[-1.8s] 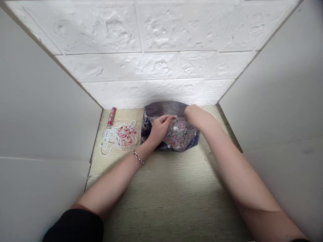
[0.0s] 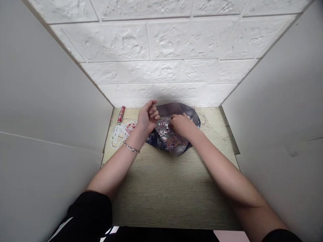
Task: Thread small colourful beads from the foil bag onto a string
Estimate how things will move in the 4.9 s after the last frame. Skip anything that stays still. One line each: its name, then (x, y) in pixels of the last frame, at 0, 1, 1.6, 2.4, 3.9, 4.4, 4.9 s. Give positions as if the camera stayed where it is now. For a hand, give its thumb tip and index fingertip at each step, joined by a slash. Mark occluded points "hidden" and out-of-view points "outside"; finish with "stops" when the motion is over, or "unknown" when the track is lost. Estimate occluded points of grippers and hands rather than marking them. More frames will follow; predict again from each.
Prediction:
thin beading string with needle: (155, 102) (154, 102) (154, 102) (155, 102) (165, 109) (173, 117) (172, 118)
left hand: (153, 101)/(156, 103) (152, 101)/(154, 102) (152, 101)/(154, 103) (153, 102)/(155, 104) (165, 110)/(168, 113) (174, 118)/(176, 123) (172, 118)/(173, 124)
right hand: (174, 124)/(171, 127) (168, 125)/(160, 123) (173, 121)/(169, 122) (173, 124)/(168, 127) (174, 129)/(172, 131) (187, 129)/(185, 128) (184, 124)/(181, 126)

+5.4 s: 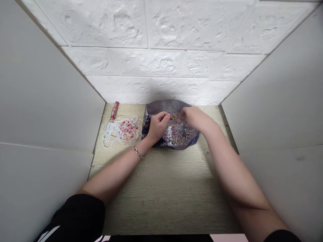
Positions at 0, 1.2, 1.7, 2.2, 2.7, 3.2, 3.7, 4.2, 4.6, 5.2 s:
left hand: (170, 116)/(172, 121) (170, 116)/(172, 121) (170, 116)/(172, 122) (164, 111)/(167, 114) (164, 112)/(167, 113) (170, 114)/(173, 117) (172, 115)/(176, 115) (173, 115)/(177, 114) (173, 116)/(177, 117) (173, 116)/(176, 120)
right hand: (189, 119)/(183, 118) (191, 124)/(185, 125) (191, 131)/(190, 129) (189, 131)/(186, 127) (189, 128)/(185, 126) (180, 115)/(177, 116) (177, 112)/(175, 112) (175, 110)/(174, 109) (173, 111)/(172, 110) (173, 111)/(172, 111)

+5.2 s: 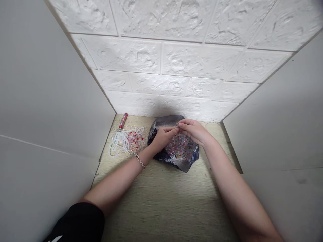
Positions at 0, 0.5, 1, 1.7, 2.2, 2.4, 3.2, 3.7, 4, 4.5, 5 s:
right hand: (179, 125)/(178, 125) (178, 126)/(178, 126) (178, 128)/(177, 128) (179, 126)/(179, 129) (195, 138)/(192, 142) (194, 139)/(190, 143) (191, 139)/(188, 142) (187, 137)/(187, 139) (185, 136)/(187, 140) (180, 153)/(177, 155) (183, 139)/(181, 143)

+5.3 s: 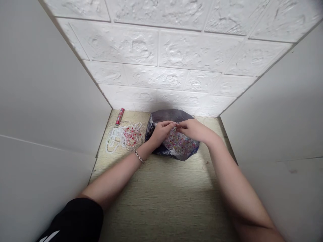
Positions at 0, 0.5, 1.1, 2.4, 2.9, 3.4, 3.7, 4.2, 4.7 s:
right hand: (179, 129)/(178, 133) (178, 122)/(174, 121) (178, 124)/(173, 122) (178, 123)/(175, 122) (177, 122)/(175, 122) (176, 122)/(173, 122) (177, 121)/(174, 121) (176, 121)/(173, 121) (177, 123)/(173, 124)

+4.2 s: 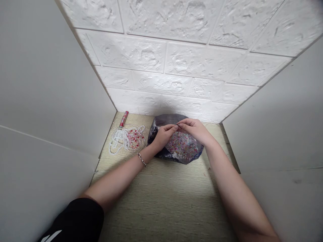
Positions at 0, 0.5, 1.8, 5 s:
left hand: (178, 127)/(181, 130) (179, 127)/(181, 131) (173, 124)/(182, 134) (179, 151)/(183, 154)
right hand: (179, 125)/(177, 125) (181, 127)/(177, 128) (185, 122)/(192, 131) unknown

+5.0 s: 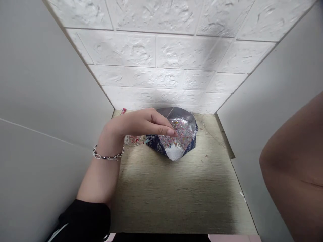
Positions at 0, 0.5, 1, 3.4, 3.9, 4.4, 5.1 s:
thin beading string with needle: (172, 111) (166, 123) (170, 107) (176, 139) (177, 141) (175, 124) (175, 126)
left hand: (172, 136)/(176, 139) (164, 126)/(159, 130) (172, 103)/(182, 118) (176, 137)/(172, 140) (179, 138)/(176, 142) (175, 124)/(171, 127) (176, 125)/(175, 128)

